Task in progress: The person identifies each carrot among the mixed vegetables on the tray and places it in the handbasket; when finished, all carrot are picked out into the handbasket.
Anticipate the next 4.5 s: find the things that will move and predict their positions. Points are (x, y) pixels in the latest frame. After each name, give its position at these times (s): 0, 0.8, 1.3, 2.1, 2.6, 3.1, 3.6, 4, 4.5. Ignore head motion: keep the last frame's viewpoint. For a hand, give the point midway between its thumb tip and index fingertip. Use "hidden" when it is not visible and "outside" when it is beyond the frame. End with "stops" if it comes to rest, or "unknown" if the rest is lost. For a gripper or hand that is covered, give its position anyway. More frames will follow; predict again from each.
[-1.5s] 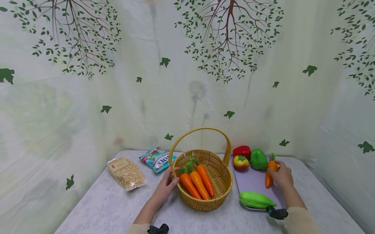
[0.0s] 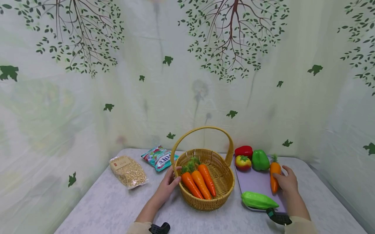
orange carrot with green top: (275, 176) (273, 167) (261, 162) (246, 173) (237, 178) (229, 176) (218, 169) (213, 169) (211, 172)
right hand: (275, 170) (270, 160) (257, 154) (239, 163) (229, 168) (221, 166) (211, 160) (205, 160) (205, 164)

